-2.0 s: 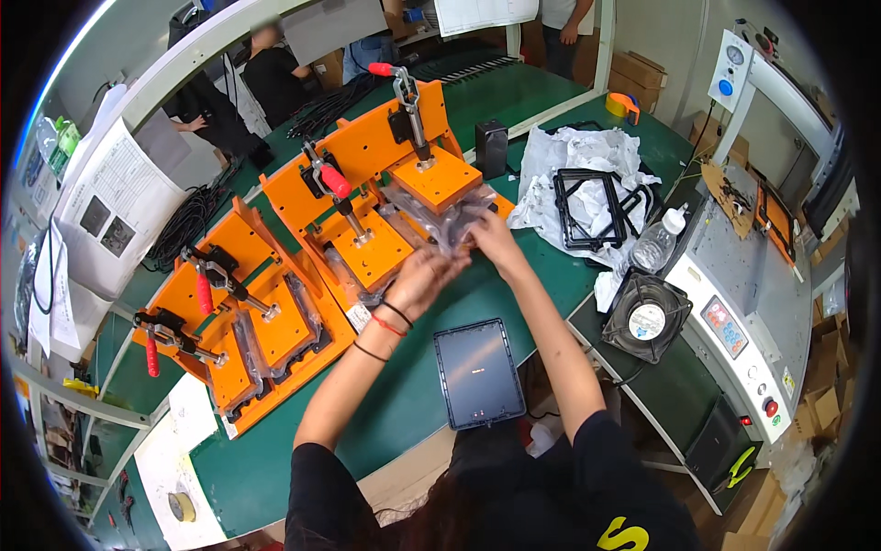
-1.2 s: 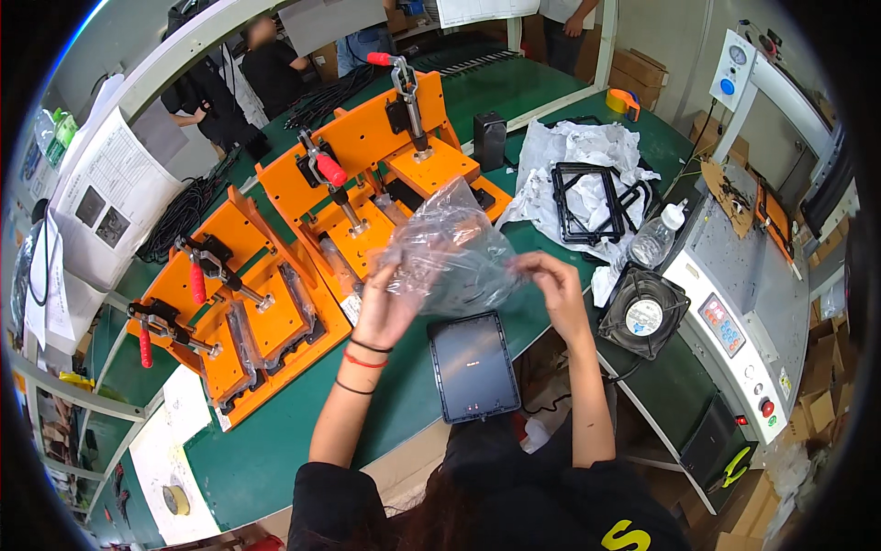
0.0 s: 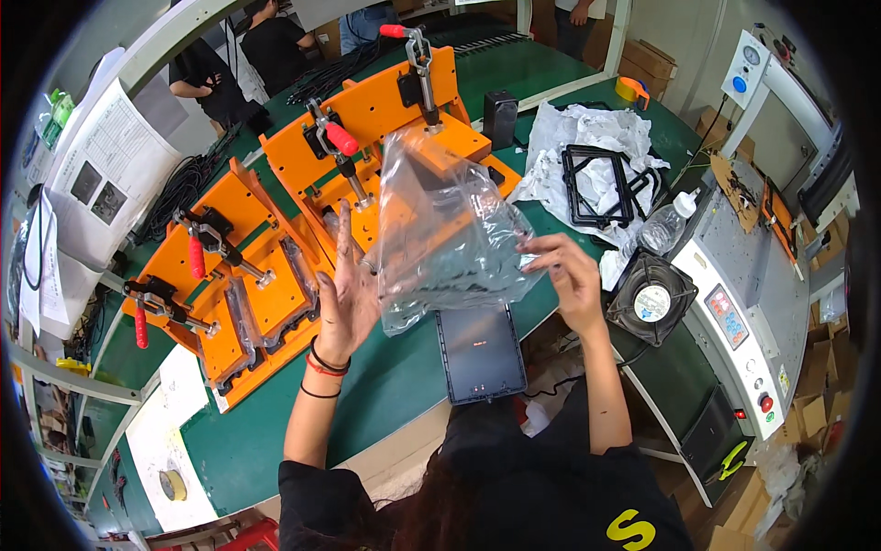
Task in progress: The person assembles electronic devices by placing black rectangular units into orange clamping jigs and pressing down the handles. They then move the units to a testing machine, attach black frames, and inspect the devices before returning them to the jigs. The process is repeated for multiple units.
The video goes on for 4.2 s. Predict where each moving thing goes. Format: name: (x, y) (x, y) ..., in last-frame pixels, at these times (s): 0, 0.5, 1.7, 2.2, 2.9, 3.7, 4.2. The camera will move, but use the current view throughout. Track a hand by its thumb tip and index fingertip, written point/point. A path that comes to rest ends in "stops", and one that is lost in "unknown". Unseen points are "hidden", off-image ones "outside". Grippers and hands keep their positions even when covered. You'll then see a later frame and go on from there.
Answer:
clear plastic sheet: (443, 231) (462, 251) (468, 186) (453, 189) (453, 191) (457, 202) (453, 194)
left hand: (353, 269)/(358, 203) (421, 256)/(428, 229) (463, 204)/(412, 162) (437, 186)/(390, 155) (443, 207)/(409, 171) (453, 209)/(407, 160) (442, 196)/(399, 161)
right hand: (549, 263)/(531, 267) (492, 221)/(513, 202) (480, 150)/(473, 139) (482, 157)/(477, 138) (505, 157)/(505, 142) (466, 177)/(458, 159) (509, 78)/(502, 81)

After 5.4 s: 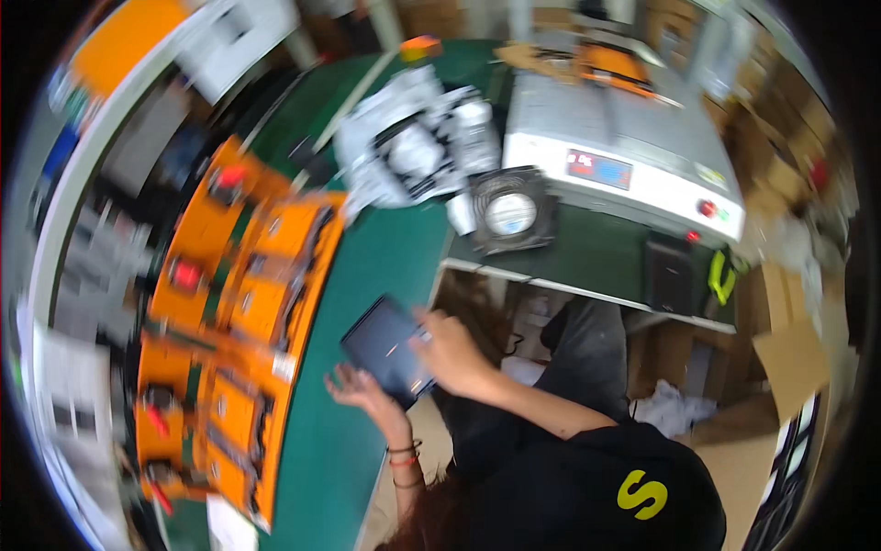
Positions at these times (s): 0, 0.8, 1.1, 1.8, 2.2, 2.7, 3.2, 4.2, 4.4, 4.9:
black tablet shell: (391, 350) hidden hidden hidden (380, 321) stops
black rectangular frame: hidden hidden (811, 417) (819, 346) (673, 376) (723, 233) (748, 173) (641, 92) (640, 91) (651, 97)
black rectangular frame: (615, 66) (615, 66) (615, 66) (615, 66) (615, 66) (615, 66) (616, 97) (516, 269) (522, 275) (518, 286)
left hand: (362, 372)/(328, 370) (611, 372)/(624, 360) (616, 354)/(628, 339) (651, 303)/(674, 336) (635, 351)/(644, 358) (686, 150)/(631, 106) (655, 111)/(606, 49) (548, 297)/(437, 229) (555, 304)/(447, 236) (554, 324)/(449, 253)
right hand: (410, 336)/(420, 306) (819, 414)/(825, 411) (797, 428)/(802, 423) (803, 425)/(800, 416) (705, 364)/(690, 366) (678, 312)/(693, 288) (713, 239)/(725, 218) (638, 122)/(640, 113) (633, 116)/(634, 107) (709, 228)/(730, 206)

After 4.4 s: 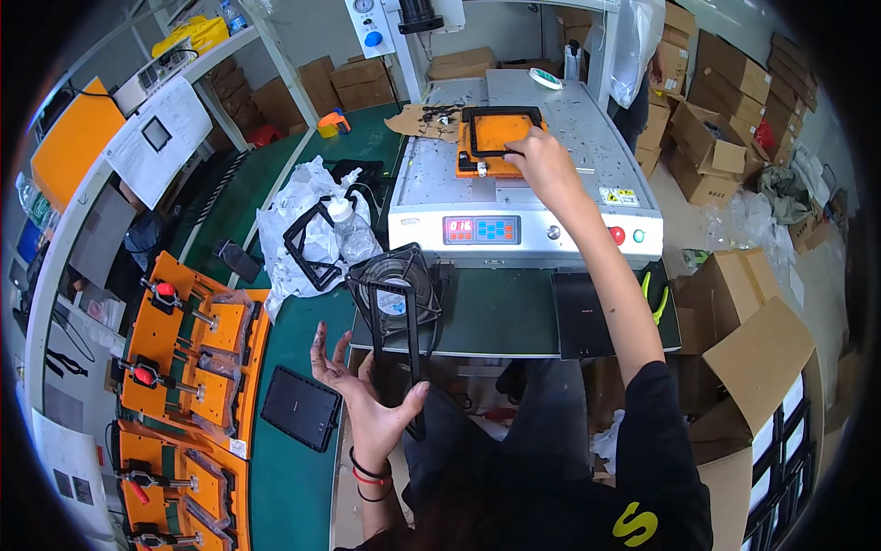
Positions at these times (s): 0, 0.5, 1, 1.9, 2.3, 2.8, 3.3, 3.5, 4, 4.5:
black rectangular frame: (395, 358) (392, 370) (496, 363) (474, 435) (494, 423) (491, 460) (447, 412) (433, 415) (440, 386) (453, 393)
left hand: (425, 383)/(315, 337) (424, 403)/(314, 354) (517, 421)/(424, 340) (419, 414)/(500, 372) (457, 405)/(511, 375) (484, 412)/(519, 422) (390, 418)/(466, 384) (421, 405)/(438, 379) (412, 437)/(445, 350) (397, 421)/(463, 349)
right hand: (509, 160)/(510, 148) (618, 252)/(637, 221) (599, 313)/(629, 234) (541, 370)/(552, 322) (557, 347)/(588, 314) (522, 464)/(503, 444) (476, 361)/(458, 379) (469, 362)/(457, 365) (521, 384)/(536, 332) (546, 360)/(586, 323)

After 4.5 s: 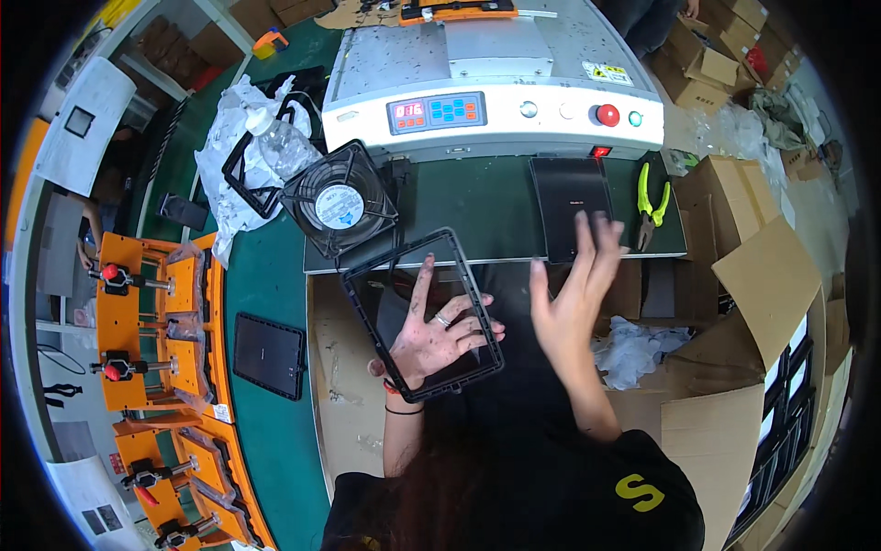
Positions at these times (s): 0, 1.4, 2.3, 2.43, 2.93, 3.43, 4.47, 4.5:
clear plastic sheet: (202, 369) (202, 369) (202, 369) (202, 369) (202, 369) (202, 369) (194, 386) (191, 385)
red-handled toggle clamp: (113, 372) (113, 372) (113, 372) (113, 372) (113, 372) (95, 343) (81, 360) (81, 360)
black rectangular frame: (424, 315) (446, 279) (379, 335) (329, 361) (227, 356) (232, 368) (213, 371) (213, 368)
black back panel with logo: (573, 207) (448, 274) (386, 332) (338, 357) (237, 347) (238, 360) (211, 368) (210, 365)
left hand: (360, 359)/(432, 258) (379, 330)/(448, 228) (359, 349)/(339, 325) (312, 378)/(298, 357) (170, 416)/(146, 438) (76, 304)/(88, 325) (178, 405)/(179, 399) (175, 406)/(177, 398)
right hand: (534, 266)/(582, 220) (471, 365)/(476, 295) (409, 304)/(394, 285) (343, 327)/(327, 312) (269, 380)/(248, 367) (255, 376)/(247, 377) (206, 367)/(214, 372) (205, 366)/(214, 372)

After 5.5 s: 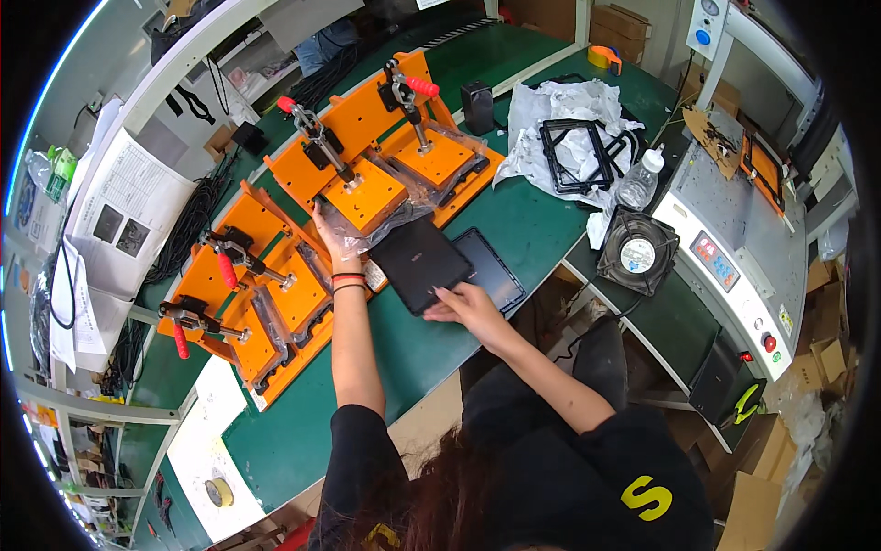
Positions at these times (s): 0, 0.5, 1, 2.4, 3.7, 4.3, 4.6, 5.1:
red-handled toggle clamp: (286, 105) (286, 105) (276, 101) (337, 144) stops
black tablet shell: (420, 263) (480, 244) (463, 282) (480, 284) (471, 268) (473, 267) (470, 266) (492, 264)
left hand: (315, 204)/(332, 188) (300, 183)/(263, 182) (234, 99)/(275, 86) (433, 322)/(424, 300) (441, 296)/(427, 287) (446, 289)/(428, 281) (435, 284)/(426, 277) (455, 277)/(427, 266)
right hand: (441, 288)/(434, 300) (525, 295)/(526, 274) (504, 316)/(503, 298) (502, 331)/(496, 321) (496, 240)/(502, 223) (479, 250)/(501, 229) (464, 245)/(481, 224) (499, 278)/(511, 233)

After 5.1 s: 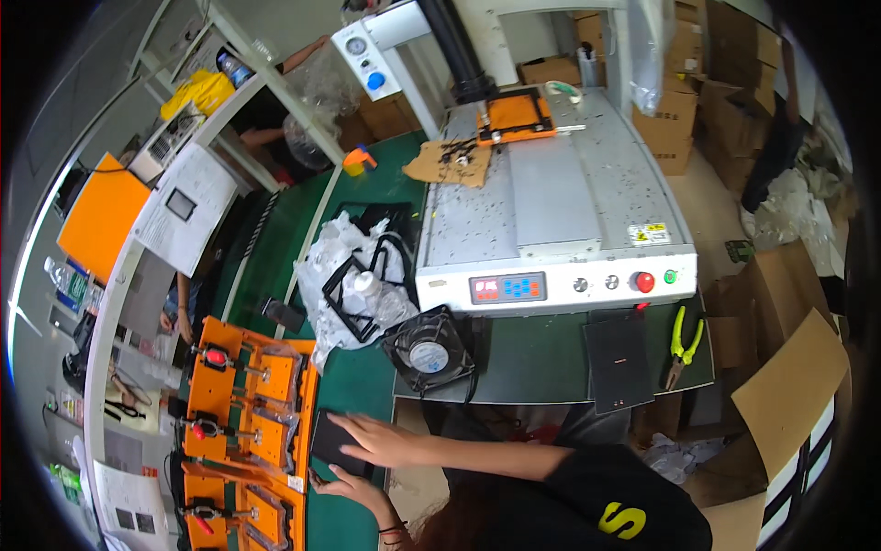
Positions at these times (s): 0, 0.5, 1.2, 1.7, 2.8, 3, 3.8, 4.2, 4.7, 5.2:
black rectangular frame: (518, 113) (518, 113) (518, 113) (518, 113) (518, 113) (518, 113) (518, 113) (518, 113) (518, 113) (507, 146)
black tablet shell: (343, 442) hidden hidden (354, 456) (354, 456) (354, 456) (354, 456) (354, 456) hidden hidden
black rectangular frame: hidden hidden hidden (568, 478) (500, 377) (505, 378) (489, 502) (539, 411) (631, 341) (626, 357)
left hand: (331, 464)/(316, 465) (576, 414)/(569, 416) (539, 343)/(552, 359) (528, 454)/(604, 441) (451, 396)/(472, 316) (445, 395)/(478, 313) (464, 449)/(548, 489) (459, 390)/(495, 378) (523, 148)/(446, 126) (539, 149)/(468, 124)
right hand: (349, 451)/(337, 414) (768, 505)/(770, 484) unknown

